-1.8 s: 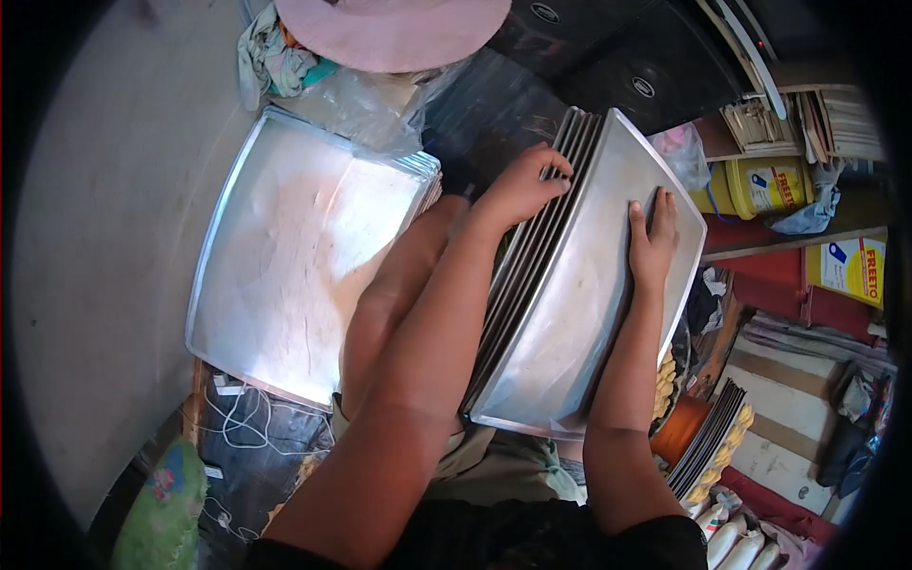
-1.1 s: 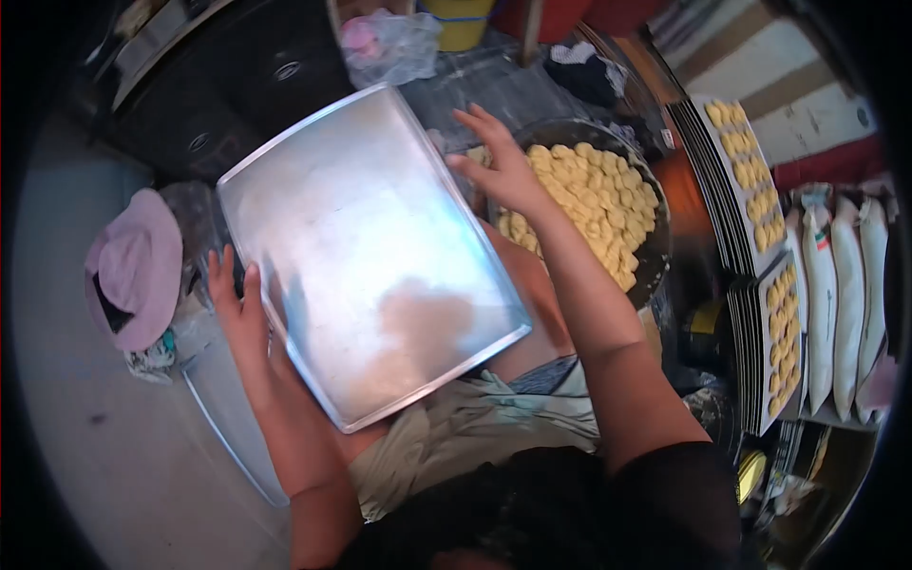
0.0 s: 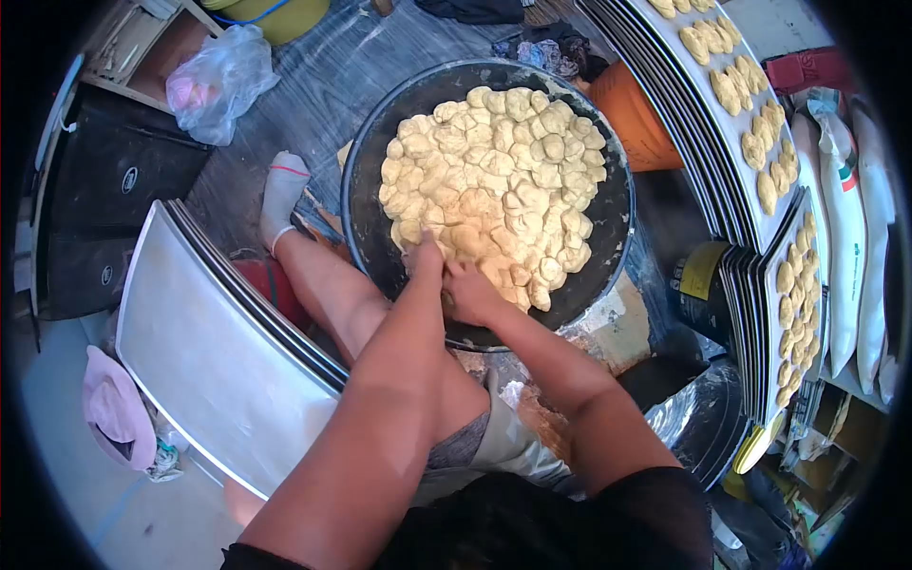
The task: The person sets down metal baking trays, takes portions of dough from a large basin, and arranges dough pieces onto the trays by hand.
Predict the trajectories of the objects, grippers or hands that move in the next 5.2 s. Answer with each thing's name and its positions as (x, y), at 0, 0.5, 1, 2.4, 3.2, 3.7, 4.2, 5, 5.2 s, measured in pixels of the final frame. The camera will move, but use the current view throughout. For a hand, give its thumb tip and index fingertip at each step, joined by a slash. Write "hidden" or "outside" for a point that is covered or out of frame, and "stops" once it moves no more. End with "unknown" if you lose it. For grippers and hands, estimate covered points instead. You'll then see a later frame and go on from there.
clump of dough pieces: hidden hidden (479, 263) (482, 272) (494, 271) (516, 225) (192, 414) (225, 393) (225, 393)
left hand: (425, 228)/(403, 241) (439, 222)/(407, 234) (463, 233)/(437, 239) (493, 240)/(461, 234) (482, 308)/(474, 240) (498, 272)/(492, 204) (197, 477)/(151, 432) (124, 374)/(122, 370) (127, 361)/(116, 352)
right hand: (437, 293)/(438, 266) (453, 283)/(460, 251) (493, 291)/(502, 277) (474, 307)/(479, 266) (503, 305)/(512, 251) (521, 273)/(532, 214) (208, 462)/(152, 388) (122, 346)/(126, 326) (124, 326)/(124, 313)

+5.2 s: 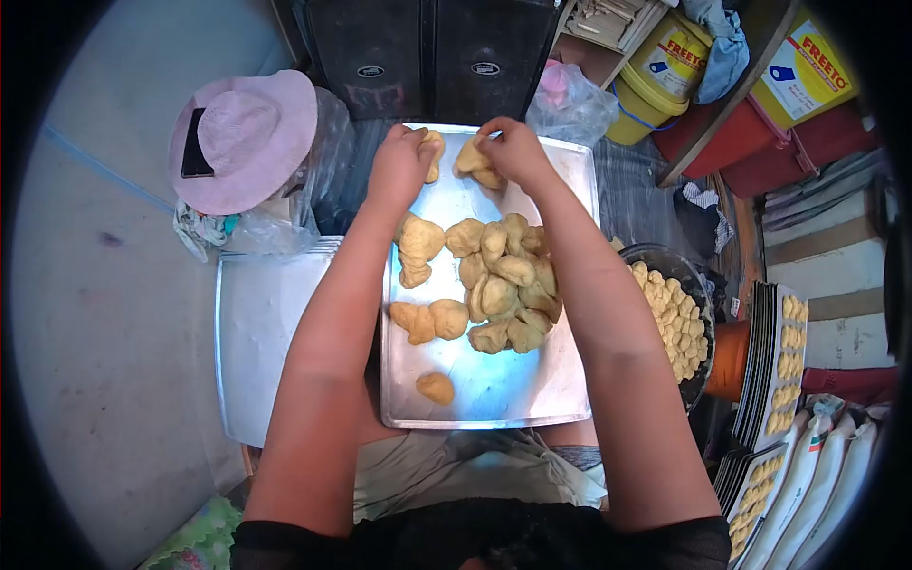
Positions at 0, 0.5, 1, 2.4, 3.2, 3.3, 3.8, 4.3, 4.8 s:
dough piece: (473, 157) (493, 157) (511, 156) (518, 162) stops
dough piece: hidden hidden hidden (431, 249) (434, 209) stops
dough piece: hidden hidden hidden (467, 238) (467, 238) (461, 240) (464, 205) (481, 201) (482, 204)
dough piece: hidden hidden hidden hidden (509, 201) (525, 204) (525, 204) (525, 204) (531, 209)
left hand: (433, 150)/(426, 130) (457, 181)/(462, 146) (477, 166)/(479, 147) (431, 239)/(425, 225) (439, 212)/(431, 193) (435, 214)/(427, 194) (439, 222)/(437, 197) (478, 211)/(474, 188) (518, 218)/(518, 190)
right hand: (477, 141)/(483, 136) (490, 177)/(494, 144) (517, 178)/(519, 151) (559, 209)/(560, 194) (484, 212)/(494, 194) (465, 259)/(464, 233) (464, 211)/(472, 192) (560, 201)/(559, 171) (560, 225)/(559, 189)

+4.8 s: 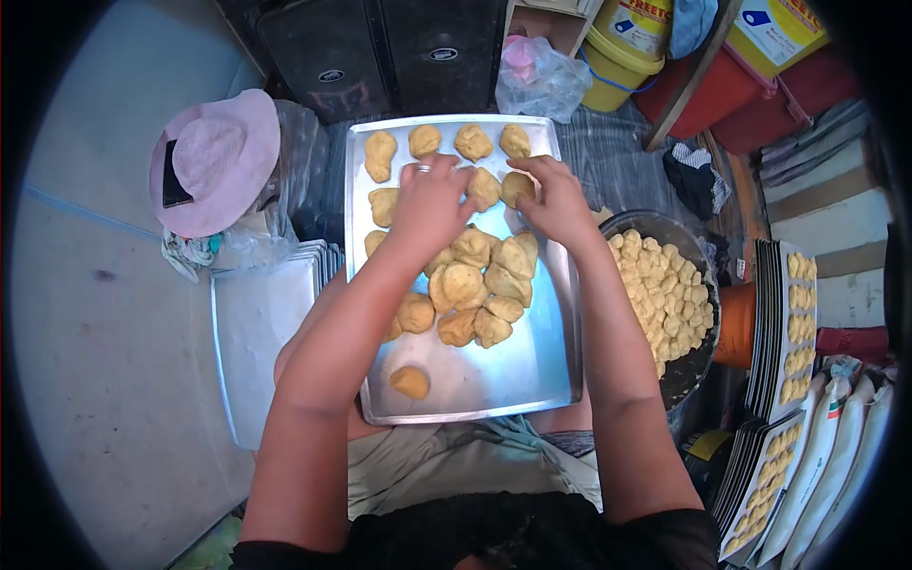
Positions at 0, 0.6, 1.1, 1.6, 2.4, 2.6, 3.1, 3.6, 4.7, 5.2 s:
dough piece: (393, 251) (393, 251) (393, 251) (400, 275) (396, 258) (395, 260) (393, 266) (393, 266) hidden (393, 261)
dough piece: hidden hidden (471, 244) (474, 257) (494, 250) stops
dough piece: hidden hidden hidden hidden (504, 303) (516, 294) (532, 253) (531, 257) (524, 244) (525, 245)
left hand: (472, 199)/(469, 171) (433, 214)/(424, 181) (400, 222)/(387, 188) (401, 295)/(395, 270) (410, 266)/(393, 243) (444, 274)/(448, 254) (492, 268)/(497, 232) (500, 264)/(498, 232) (442, 266)/(447, 245) (403, 311)/(399, 283)
right hand: (519, 201)/(514, 163) (488, 223)/(485, 171) (514, 214)/(519, 174) (482, 283)/(487, 252) (502, 296)/(513, 268) (522, 286)/(521, 255) (529, 256)/(536, 234) (540, 305)/(549, 282) (533, 272)/(527, 268) (571, 237)/(572, 235)

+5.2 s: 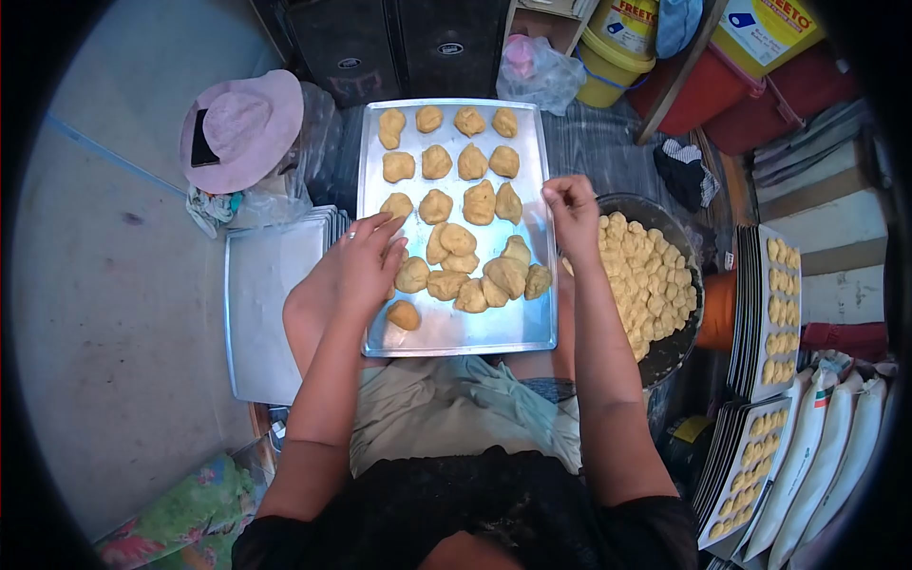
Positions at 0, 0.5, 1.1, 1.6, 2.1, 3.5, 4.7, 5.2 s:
dough piece: hidden hidden hidden hidden hidden (465, 229) (461, 262) (461, 262)
left hand: (402, 244)/(400, 221) (374, 262)/(369, 245) (401, 247)/(403, 231) (484, 221)/(479, 195) (461, 267)/(459, 244) (384, 261)/(369, 239) (398, 305)/(390, 279) (416, 338)/(397, 328)
right hand: (543, 190)/(544, 189) (574, 185)/(577, 182) (507, 213)/(508, 186) (509, 210)/(513, 191) (516, 259)/(521, 237) (459, 222)/(475, 208) (466, 343)/(459, 294) (481, 338)/(497, 297)

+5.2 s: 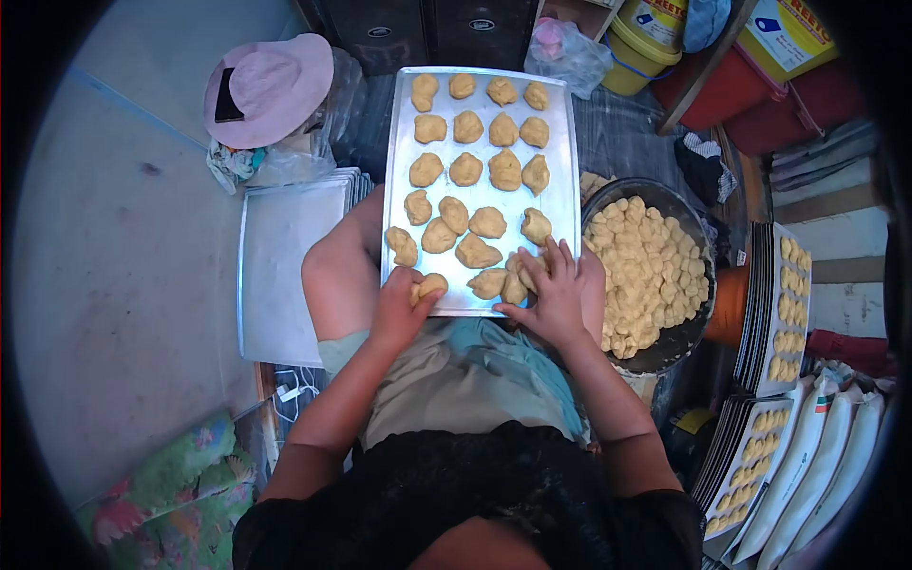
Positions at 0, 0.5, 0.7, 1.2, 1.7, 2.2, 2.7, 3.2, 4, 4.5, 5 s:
dough piece: (429, 286) (439, 283) (441, 284) (441, 284) (441, 284) (441, 284) (441, 284) (441, 284) (441, 284) (442, 285) (452, 274)
dough piece: (437, 237) (437, 237) (437, 237) (437, 237) (437, 237) (437, 237) (441, 239) (444, 241) (479, 261) (500, 267) (500, 267)
dough piece: (477, 252) (477, 252) (477, 252) (477, 252) (477, 252) (477, 252) (477, 252) (477, 252) (542, 261) stops
small handful of dough pieces: (510, 281) (505, 284) (534, 277) (669, 260) hidden hidden hidden hidden hidden hidden hidden
left hand: (438, 295)/(420, 283) (444, 286)/(432, 265) (498, 300)/(497, 274) (509, 249)/(522, 231) (499, 230)/(497, 210) (458, 182)/(461, 164) (451, 223)/(446, 202) (450, 257)/(440, 232) (480, 263)/(476, 244) (408, 256)/(402, 234) (419, 267)/(419, 246)
right hand: (504, 298)/(523, 257) (503, 301)/(504, 275) (529, 290)/(539, 267) (657, 260)/(669, 241) (529, 232)/(539, 207) (540, 182)/(537, 162) (529, 229)/(529, 215) (487, 221)/(497, 204) (531, 273)/(541, 249) (453, 301)/(448, 265) (443, 271)/(452, 264)

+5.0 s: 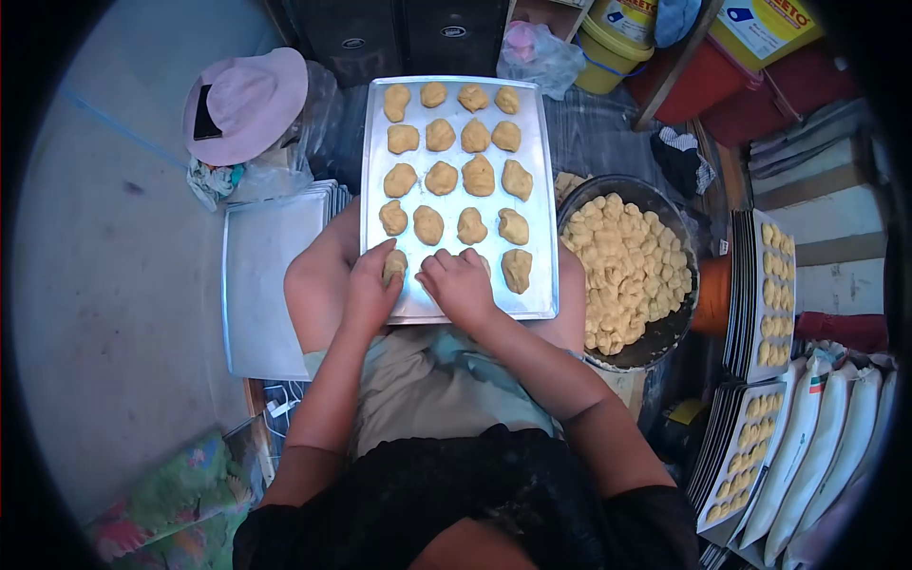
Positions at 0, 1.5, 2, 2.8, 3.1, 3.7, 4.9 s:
left hand: (397, 275)/(397, 255) (440, 187)/(441, 168) (410, 258)/(407, 242) (404, 223)/(396, 217) (410, 222)/(403, 209) (411, 281)/(397, 255) (394, 190)/(383, 165)
right hand: (421, 279)/(430, 271) (508, 140)/(504, 115) (508, 217)/(522, 207) (512, 185)/(515, 166) (465, 236)/(463, 212) (498, 275)/(503, 250) (448, 193)/(444, 175)

